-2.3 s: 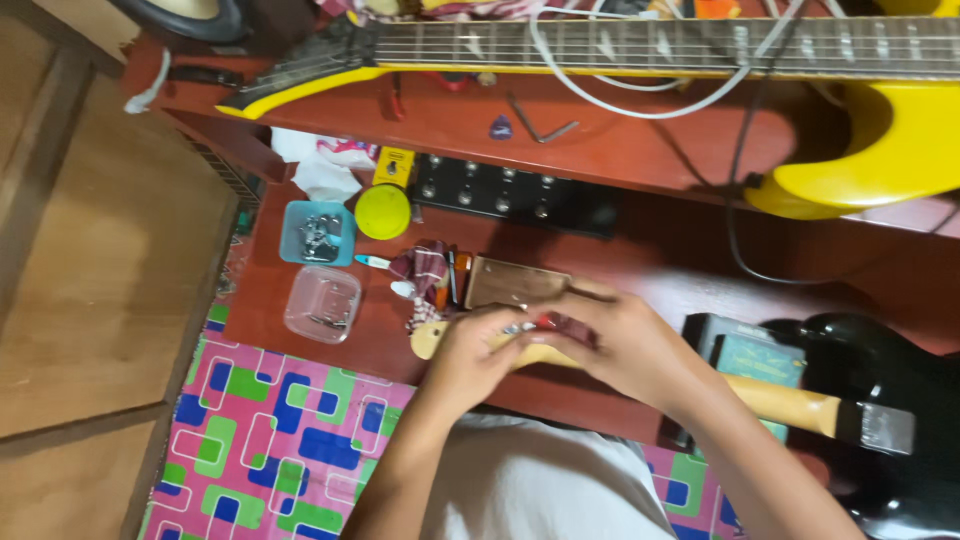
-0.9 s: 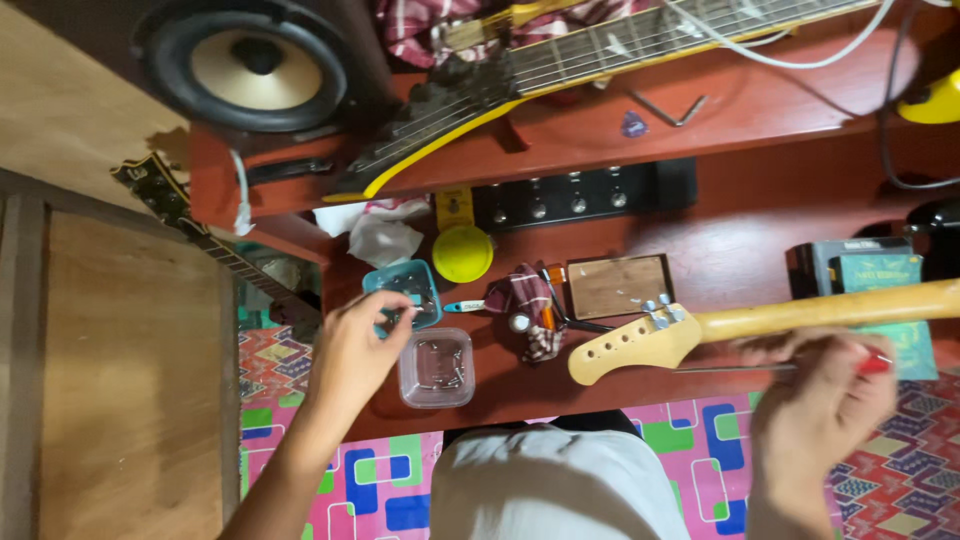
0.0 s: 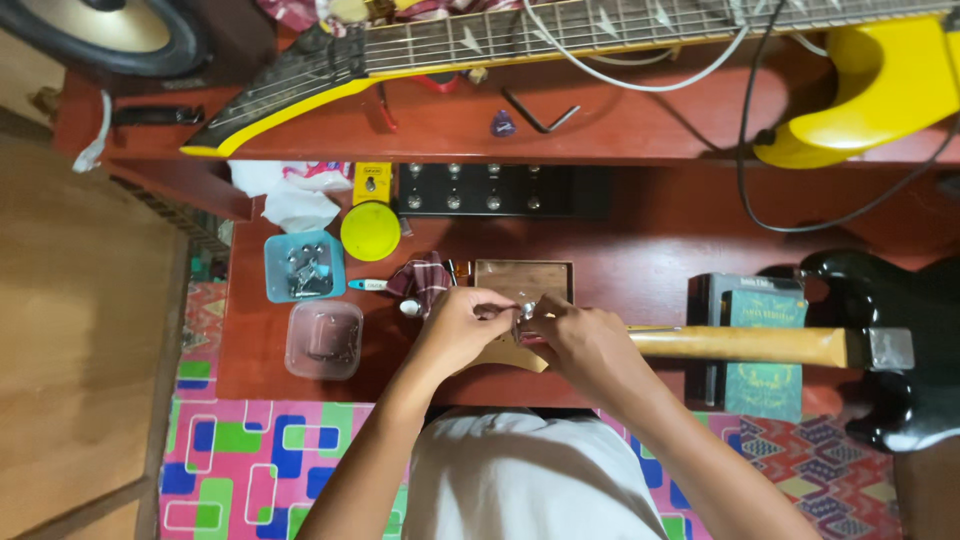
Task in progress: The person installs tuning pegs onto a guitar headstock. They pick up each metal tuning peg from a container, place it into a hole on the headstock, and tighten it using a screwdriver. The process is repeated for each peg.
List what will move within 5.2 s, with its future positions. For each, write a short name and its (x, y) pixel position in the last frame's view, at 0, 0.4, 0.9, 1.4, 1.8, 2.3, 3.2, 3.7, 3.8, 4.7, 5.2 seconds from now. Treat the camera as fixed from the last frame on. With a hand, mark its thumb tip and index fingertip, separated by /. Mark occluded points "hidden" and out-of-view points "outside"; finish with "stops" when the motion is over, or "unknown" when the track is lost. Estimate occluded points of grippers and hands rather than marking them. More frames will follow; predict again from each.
red-handled screwdriver: (535, 339) (529, 338) (568, 319) (321, 267) (311, 265) (300, 263) (520, 408) (594, 388) (583, 376) (548, 354) (547, 351)
left hand: (516, 318)/(520, 307) (512, 316)/(513, 303) (425, 325)/(442, 307) (230, 315)/(244, 305) (230, 312)/(245, 301) (250, 316)/(261, 293) (446, 401)/(451, 396) (532, 380)/(532, 378) (526, 369)/(525, 367) (505, 334)/(514, 320) (506, 333)/(515, 320)
right hand: (538, 348)/(537, 338) (531, 349)/(531, 338) (535, 311)/(521, 302) (325, 275)/(335, 273) (305, 267)/(317, 268) (316, 257)/(315, 270) (474, 403)/(480, 421) (549, 389)/(543, 382) (549, 381)/(539, 372) (530, 344)/(537, 343) (530, 345)/(538, 346)

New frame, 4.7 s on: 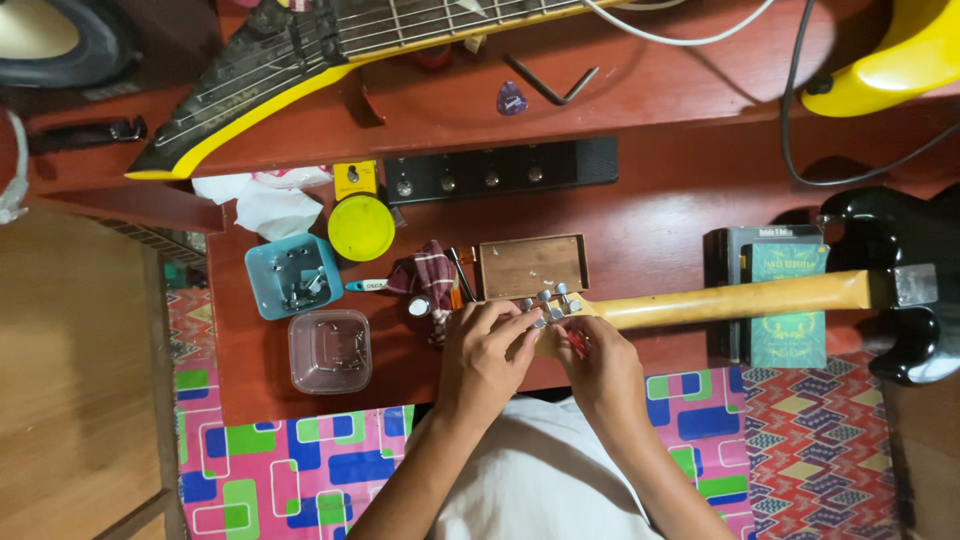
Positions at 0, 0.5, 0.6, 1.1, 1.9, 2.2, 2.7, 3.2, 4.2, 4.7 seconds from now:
red-handled screwdriver: (578, 342) (576, 339) (577, 340) (576, 335) (591, 326) (590, 329) (587, 327) (592, 327) (666, 330) (665, 323)
right hand: (557, 334)/(563, 331) (557, 335)/(565, 334) (555, 332)/(563, 332) (550, 331)/(558, 330) (556, 333)/(550, 327) (564, 334)/(549, 328) (550, 326)/(549, 327) (559, 319)/(559, 342) (660, 298)/(619, 337) (660, 295)/(619, 332)

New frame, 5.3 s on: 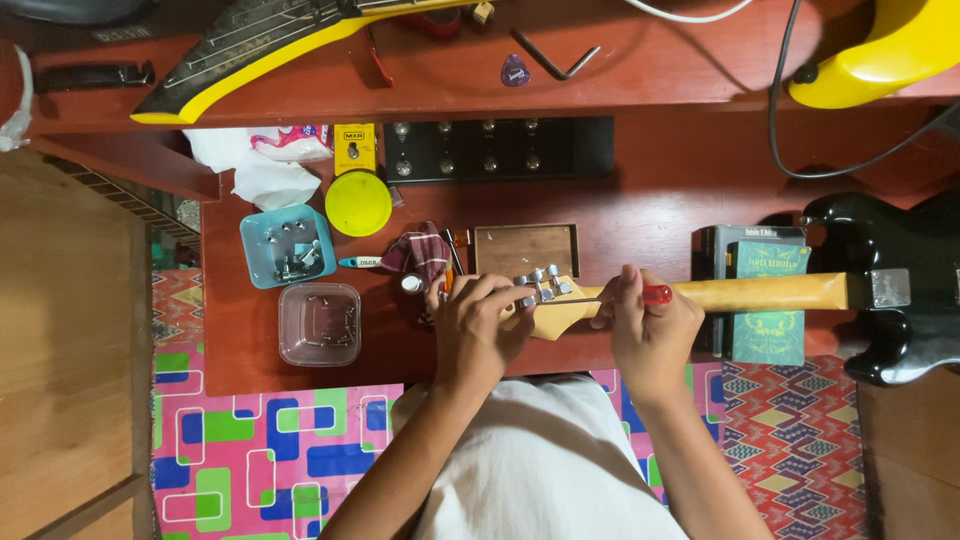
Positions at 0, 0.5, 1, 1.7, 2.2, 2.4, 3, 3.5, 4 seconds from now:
red-handled screwdriver: (642, 297) (630, 320) (627, 326) (624, 315) (611, 307) (595, 305) (591, 312) (591, 302) (598, 291)
left hand: (535, 308)/(533, 296) (526, 310)/(530, 296) (530, 307)/(528, 295) (522, 310)/(527, 290) (636, 322)/(627, 305) (618, 320)/(632, 298) (607, 321)/(619, 297) (610, 319)/(618, 279) (636, 305)/(640, 295)
right hand: (633, 267)/(602, 310) (625, 295)/(600, 335) (618, 302)/(595, 337) (607, 295)/(593, 324) (590, 327)/(594, 316) (595, 323)/(594, 311) (567, 320)/(583, 306) (582, 315)/(583, 309) (592, 300)/(590, 286)

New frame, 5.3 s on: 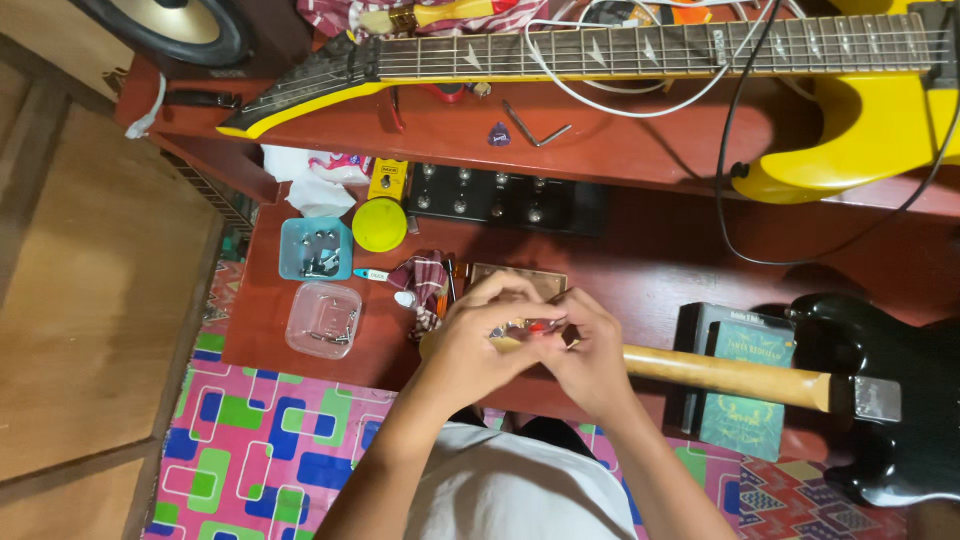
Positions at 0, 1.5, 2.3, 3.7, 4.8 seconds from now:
red-handled screwdriver: (540, 327) (221, 253) (249, 271) (448, 329) hidden
chrome tuning peg: hidden hidden (257, 257) (460, 317) (480, 322)
left hand: (555, 343)/(558, 318) (224, 253)/(240, 243) (270, 274)/(278, 268) (469, 339)/(458, 335) (259, 299)/(273, 295)
right hand: (527, 332)/(534, 326) (327, 260)/(323, 257) (253, 266)/(255, 255) (456, 315)/(460, 312) (337, 250)/(336, 252)

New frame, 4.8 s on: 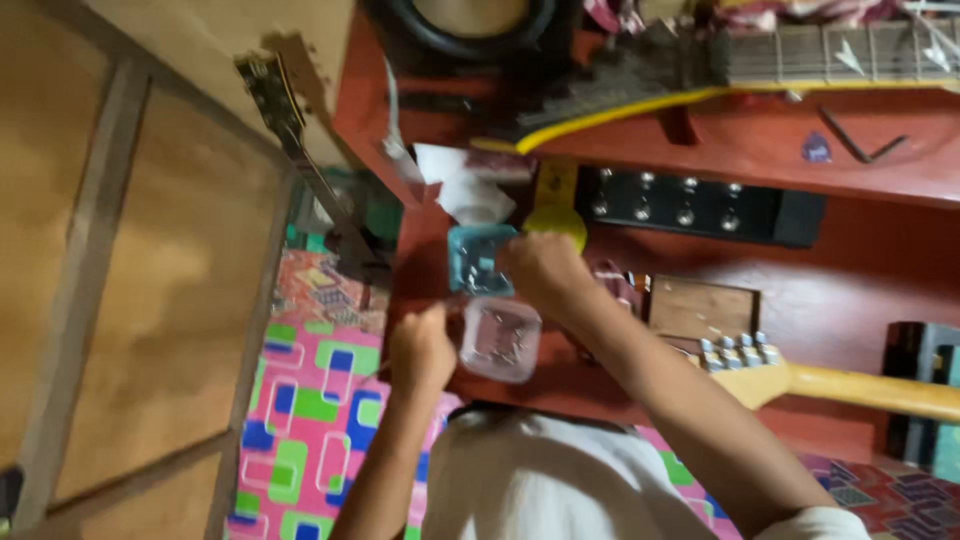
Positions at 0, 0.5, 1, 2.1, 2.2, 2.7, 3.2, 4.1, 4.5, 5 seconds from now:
red-handled screwdriver: hidden (436, 291) (443, 305) (435, 306) (435, 310) (446, 307) (433, 323) (420, 253) (458, 245) (511, 356)
blue plastic container: (483, 261) (483, 261) (483, 261) (483, 261) (483, 261) (483, 261) (483, 261) (490, 356) (477, 348) (469, 346)
clear plastic container: (499, 339) (499, 339) (499, 339) (499, 339) (499, 339) (499, 339) (478, 348) (462, 279) (494, 274) (496, 274)
left hand: (438, 325)/(448, 318) (429, 302)/(435, 311) (439, 311)/(446, 306) (430, 310)/(435, 310) (441, 312)/(453, 302) (457, 309)/(468, 299) (444, 331)/(441, 326) (429, 254)/(431, 249) (469, 246)/(474, 230) (544, 346)/(543, 323)
right hand: (519, 269)/(517, 271) (511, 256)/(506, 268) (489, 271)/(485, 282) (464, 272)/(477, 265) (473, 292)/(495, 284) (513, 359)/(521, 355) (497, 324)/(508, 317) (494, 408)/(500, 391) (481, 390)/(491, 380) (616, 428)/(612, 428)

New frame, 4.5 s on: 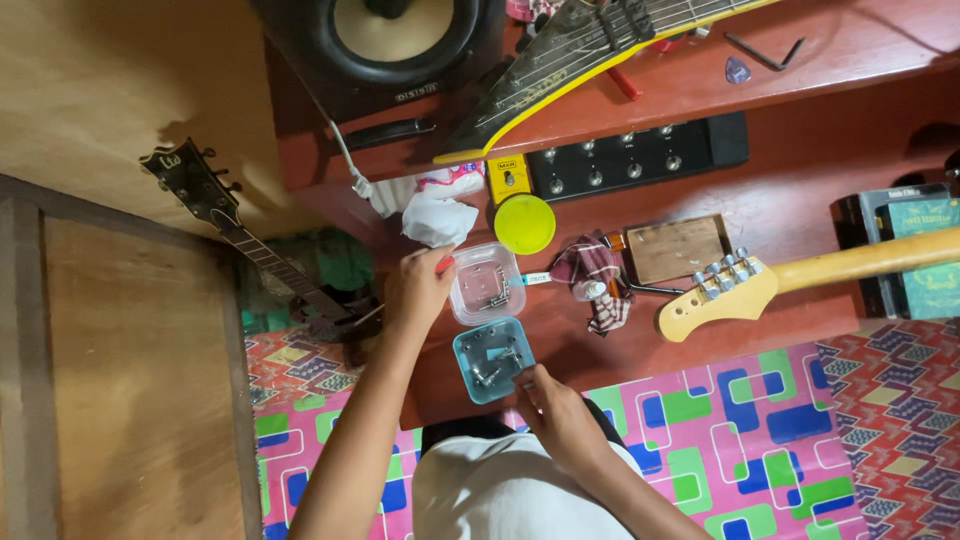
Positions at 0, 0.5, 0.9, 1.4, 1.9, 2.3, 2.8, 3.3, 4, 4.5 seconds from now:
red-handled screwdriver: (441, 267) (547, 352) (681, 334) (638, 356) (592, 315) (653, 316) (702, 319) (704, 309) stops
left hand: (453, 264)/(452, 248) (574, 331)/(563, 310) (684, 330)/(690, 304) (644, 351)/(646, 328) (603, 306)/(610, 291) (666, 306)/(677, 291) (715, 306)/(720, 288) stops
right hand: (516, 398)/(522, 385) (660, 384)/(658, 385) (749, 307)/(747, 305) (751, 312)/(756, 316) (758, 301)/(762, 297) (749, 305)/(750, 296) (737, 300)/(744, 300) (730, 302)/(733, 299) (731, 300)/(736, 301) (723, 301)/(731, 306)

